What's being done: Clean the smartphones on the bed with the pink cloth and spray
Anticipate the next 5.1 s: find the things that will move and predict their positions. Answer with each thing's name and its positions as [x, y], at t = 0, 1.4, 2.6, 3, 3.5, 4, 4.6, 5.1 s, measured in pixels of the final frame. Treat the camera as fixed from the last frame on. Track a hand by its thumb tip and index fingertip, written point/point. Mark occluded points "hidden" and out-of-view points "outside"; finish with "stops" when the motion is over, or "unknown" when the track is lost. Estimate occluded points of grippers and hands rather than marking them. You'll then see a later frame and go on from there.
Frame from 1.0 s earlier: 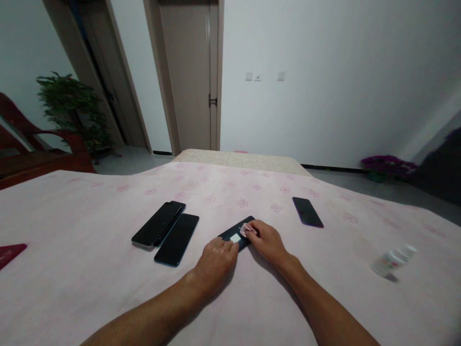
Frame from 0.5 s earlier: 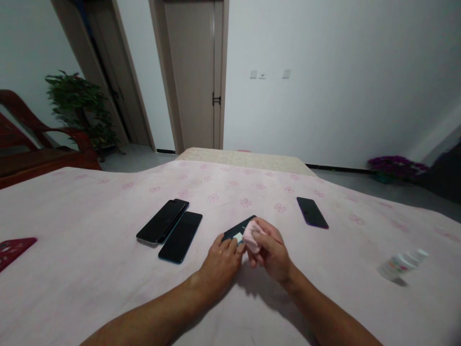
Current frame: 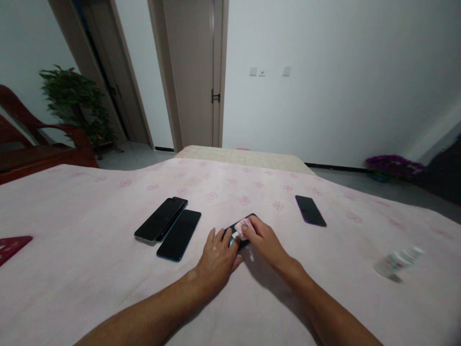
pink cloth: [243, 228] [257, 224] [267, 215] [267, 218] [262, 222] [259, 231] [243, 244] [243, 244]
dark smartphone with white sticker: [240, 232] [238, 232] [247, 228] [238, 233] [239, 237] [236, 221] [239, 224] [242, 224]
left hand: [239, 255]/[240, 237] outside [230, 237]/[229, 241] [222, 227]/[225, 233] [234, 260]/[230, 236] [226, 232]/[228, 239] [233, 239]/[233, 231] [239, 244]/[237, 223]
right hand: [242, 227]/[247, 235] [256, 221]/[257, 225] [264, 216]/[262, 220] [265, 219]/[261, 220] [261, 224]/[259, 225] [258, 231]/[259, 234] [249, 218]/[245, 229] [249, 226]/[249, 229]

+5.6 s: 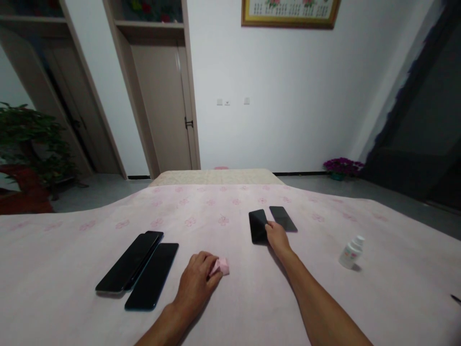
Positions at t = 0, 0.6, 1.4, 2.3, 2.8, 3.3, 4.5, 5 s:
dark smartphone with white sticker: [259, 227] [260, 223] [268, 215] stops
right hand: [263, 223]/[258, 223] [255, 233]/[256, 222] [270, 222]/[273, 214] [273, 227]/[280, 224] [295, 221]/[295, 215] [282, 225]/[284, 218] [272, 225]/[273, 216] [273, 232]/[275, 223]

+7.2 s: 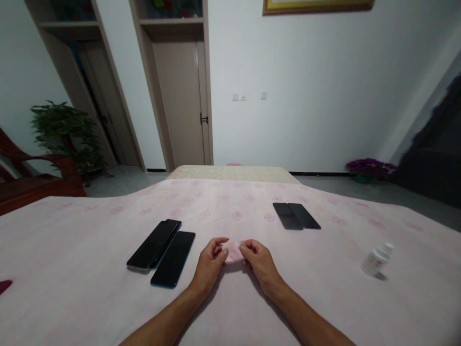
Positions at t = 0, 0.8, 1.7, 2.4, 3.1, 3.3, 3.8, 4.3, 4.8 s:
pink cloth: [233, 253] [232, 251] [235, 249] [248, 237] [246, 241] [248, 241] [247, 243] [252, 237] [258, 235]
blue-backed smartphone: [174, 259] [174, 259] [177, 257] [221, 247] [235, 255] [237, 255] [239, 252] stops
left hand: [229, 248]/[227, 241] [233, 251]/[234, 251] [173, 292]/[174, 261] [214, 270]/[222, 242] [229, 284]/[227, 252] [230, 280]/[226, 253] [229, 275]/[225, 254] stops
right hand: [239, 243]/[240, 249] [232, 253]/[230, 245] [236, 251]/[233, 246] [250, 235]/[248, 236] [251, 242]/[245, 242] [253, 243]/[247, 244] [250, 245]/[247, 246] [254, 238]/[254, 241] [256, 232]/[258, 238]

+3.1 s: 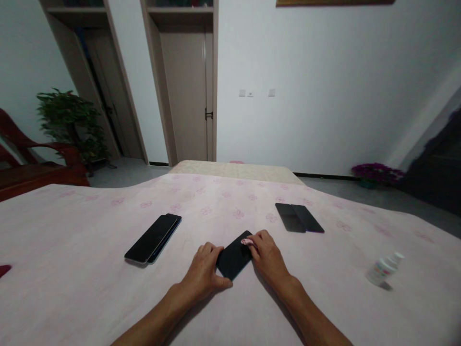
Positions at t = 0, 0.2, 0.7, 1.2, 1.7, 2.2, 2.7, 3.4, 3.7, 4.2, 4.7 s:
pink cloth: [247, 241] [249, 241] [248, 243] [253, 237] [259, 236] [263, 231] [257, 230] [250, 237] [239, 248] [235, 257] [242, 255]
blue-backed smartphone: [235, 255] [236, 254] [238, 252] [239, 251] stops
left hand: [227, 283]/[226, 251] [228, 279]/[225, 251] [228, 275]/[224, 252] [231, 274]/[225, 253] [229, 272]/[225, 251] [227, 271]/[229, 250] [227, 271]/[230, 251] [228, 268]/[227, 250] [229, 266]/[226, 251] [229, 265]/[224, 252] [232, 270]/[226, 254]
right hand: [251, 243]/[246, 241] [253, 244]/[248, 244] [250, 245]/[247, 246] [255, 238]/[255, 241] [258, 232]/[259, 238] [261, 226]/[261, 233] [255, 226]/[255, 232] [249, 235]/[247, 238] [240, 248]/[242, 254] [236, 256]/[240, 264] [242, 253]/[244, 261]

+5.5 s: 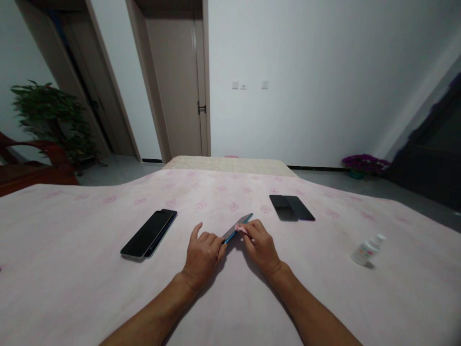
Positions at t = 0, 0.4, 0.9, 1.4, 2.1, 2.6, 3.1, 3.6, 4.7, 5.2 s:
pink cloth: [241, 229] [236, 233] [247, 223] [257, 224] [237, 237] [232, 243] [239, 238] [256, 227] [258, 222] [249, 223]
blue-backed smartphone: [236, 230] [239, 231] [238, 235] [236, 239] [232, 238] [234, 239] [237, 241] [238, 241] [228, 237] [221, 238]
left hand: [225, 241]/[225, 244] [225, 244]/[225, 251] [226, 247]/[226, 253] [222, 245]/[223, 252] [219, 243]/[217, 253] [226, 250]/[218, 254] [224, 259]/[218, 261] [233, 246]/[252, 251] [216, 253]/[229, 226] [228, 253]/[224, 223]
right hand: [244, 230]/[237, 229] [243, 237]/[233, 230] [251, 225]/[242, 220] [257, 224]/[253, 228] [241, 239]/[236, 243] [237, 247]/[230, 247] [243, 238]/[238, 241] [255, 225]/[252, 224] [257, 220]/[255, 222] [247, 225]/[245, 221]

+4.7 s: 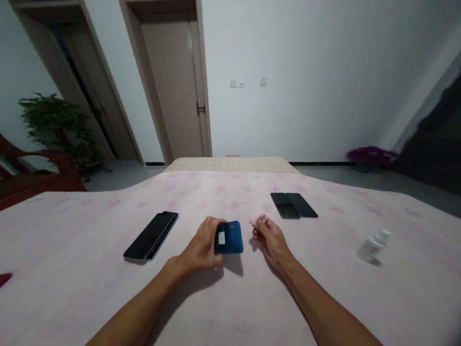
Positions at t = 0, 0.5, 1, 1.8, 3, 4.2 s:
pink cloth: [258, 222] [247, 224] [243, 228] stops
left hand: [217, 254]/[228, 227] [228, 254]/[224, 224] [230, 263]/[227, 227] [235, 269]/[229, 227] stops
right hand: [256, 219]/[255, 221] [245, 226]/[243, 221] [242, 229]/[239, 228] [241, 230]/[244, 233] stops

